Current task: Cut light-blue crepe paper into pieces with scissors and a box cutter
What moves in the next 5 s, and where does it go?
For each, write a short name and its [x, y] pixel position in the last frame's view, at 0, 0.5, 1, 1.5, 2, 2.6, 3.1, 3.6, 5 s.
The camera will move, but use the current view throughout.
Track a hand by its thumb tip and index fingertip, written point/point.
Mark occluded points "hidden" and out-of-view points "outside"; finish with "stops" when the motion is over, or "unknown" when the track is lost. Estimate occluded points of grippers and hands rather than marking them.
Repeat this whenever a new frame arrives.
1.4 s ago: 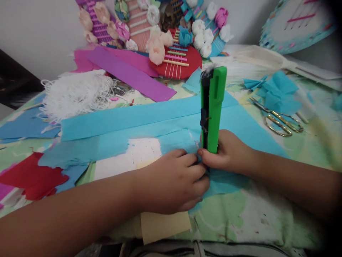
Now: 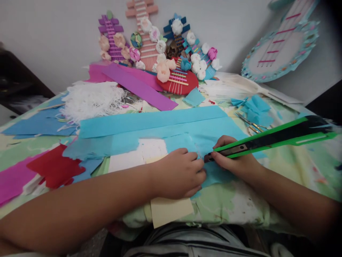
green box cutter: [267, 141] [259, 145] [252, 145] [253, 144] [252, 144] [252, 146] [251, 148] [252, 142] [245, 108]
right hand: [210, 155]/[217, 153] [209, 156]/[215, 157] [211, 156]/[220, 158] [211, 157]/[220, 158] [211, 158]/[221, 159] [210, 158]/[220, 160] [210, 161]/[219, 162] [212, 159]/[221, 161] [226, 138]/[233, 142]

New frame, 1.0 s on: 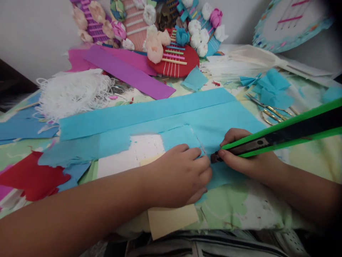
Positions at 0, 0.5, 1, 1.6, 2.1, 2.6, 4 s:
green box cutter: [278, 136] [279, 135] [277, 136] [278, 138] [275, 141] [278, 133] [268, 85]
right hand: [218, 152]/[230, 154] [219, 153]/[230, 154] [219, 154]/[231, 155] [218, 154]/[230, 157] [217, 158]/[229, 159] [220, 155]/[231, 157] [238, 128]/[247, 132]

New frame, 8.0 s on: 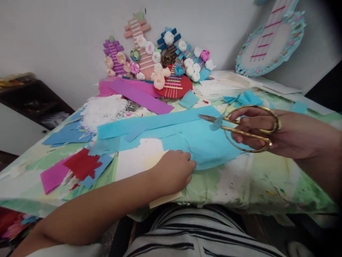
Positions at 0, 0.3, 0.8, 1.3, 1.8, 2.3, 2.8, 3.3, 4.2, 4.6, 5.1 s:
gold scissors: [243, 128] [211, 124] [222, 117] [237, 131] [260, 164] [229, 134] [202, 132] [199, 131] [196, 138] [196, 146] [195, 146]
light-blue crepe paper sheet: [192, 143] [192, 143] [192, 142] [191, 143] [191, 145] [191, 143] [190, 143] [188, 140] [185, 147] [185, 147] [185, 151]
left hand: [189, 172]/[186, 172] [190, 170]/[187, 170] [188, 164]/[186, 166] [187, 160]/[186, 162] [186, 158]/[186, 159] [188, 158]/[187, 160] [188, 157]/[188, 159] [189, 158]/[188, 159] [189, 176]/[186, 181] [191, 178]/[187, 185] [192, 181]/[187, 187]
right hand: [239, 120]/[231, 120] [217, 128]/[214, 125] [221, 105]/[219, 110] [239, 101]/[234, 121] [280, 142]/[266, 152] [233, 108]/[227, 119] [197, 109]/[197, 120] [191, 111]/[191, 120] [183, 119]/[187, 127] [181, 126]/[187, 135] [181, 125]/[191, 144]

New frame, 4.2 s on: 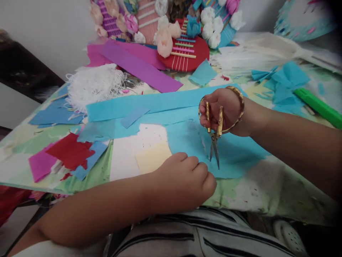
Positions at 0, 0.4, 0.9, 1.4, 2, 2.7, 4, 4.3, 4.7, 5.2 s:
gold scissors: [215, 128] [213, 138] [213, 140] [217, 139] [215, 148] hidden [217, 94] [211, 92] [208, 87] [212, 87]
light-blue crepe paper sheet: [200, 141] [200, 142] [199, 146] [202, 146] [201, 146] [212, 145] [216, 128] [214, 127] stops
pale yellow card: [153, 160] [153, 160] [153, 160] [153, 160] [153, 160] [153, 160] [153, 160] [156, 190] [140, 191] [130, 194]
left hand: [201, 177]/[197, 184] [205, 182]/[198, 189] [205, 186]/[198, 192] [204, 185]/[198, 190] [205, 185]/[197, 191] [204, 177]/[201, 178] [167, 131]/[159, 125] [179, 169]/[173, 144] [166, 167]/[165, 149] [160, 167]/[162, 152]
right hand: [200, 99]/[204, 112] [195, 110]/[201, 123] [196, 109]/[207, 135] [203, 105]/[205, 124] [203, 113]/[204, 131] unknown

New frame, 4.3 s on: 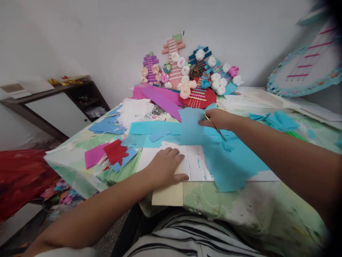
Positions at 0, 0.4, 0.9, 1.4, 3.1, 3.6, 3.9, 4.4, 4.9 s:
gold scissors: [214, 126] [212, 122] [215, 123] [219, 127] [238, 135] stops
light-blue crepe paper sheet: [216, 150] [216, 148] [216, 149] [215, 148] [212, 156] [212, 156] [212, 156] [209, 154] [206, 153]
pale yellow card: [168, 190] [158, 185] [154, 183] [158, 164] stops
left hand: [187, 177]/[185, 158] [178, 174]/[178, 161] [173, 174]/[175, 163] [174, 164]/[174, 152] unknown
right hand: [200, 124]/[203, 125] [198, 121]/[202, 121] [200, 121]/[206, 123] [203, 133]/[210, 134] [266, 129]/[279, 139] [166, 149]/[144, 154] [186, 147]/[179, 145] [178, 136]/[181, 124] [178, 134]/[180, 124]

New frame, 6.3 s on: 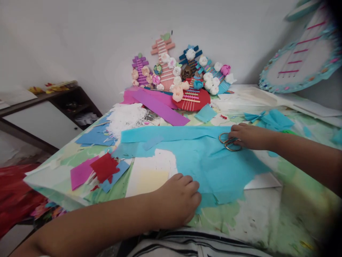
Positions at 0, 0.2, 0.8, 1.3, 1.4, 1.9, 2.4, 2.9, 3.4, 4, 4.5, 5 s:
gold scissors: [231, 141] [235, 146] [249, 149] [255, 147] [256, 146] [274, 135] [219, 124] [205, 126] stops
light-blue crepe paper sheet: [208, 164] [210, 165] [208, 164] [218, 155] [217, 153] [217, 153] [217, 156] stops
left hand: [195, 209]/[191, 203] [194, 210]/[192, 207] [197, 196]/[194, 195] [189, 112]/[188, 115] [188, 110]/[187, 112] [183, 112]/[181, 109] [177, 124]/[174, 122] [192, 149]/[190, 142] [193, 146]/[190, 145] [194, 146]/[193, 147] [196, 147]/[192, 146] [181, 148]/[181, 148]
right hand: [237, 142]/[230, 141] [241, 145]/[236, 146] [243, 147]/[249, 149] [253, 152]/[256, 155] [252, 152]/[257, 155] [256, 139]/[273, 140] [211, 132]/[220, 133] [200, 127]/[208, 127] stops

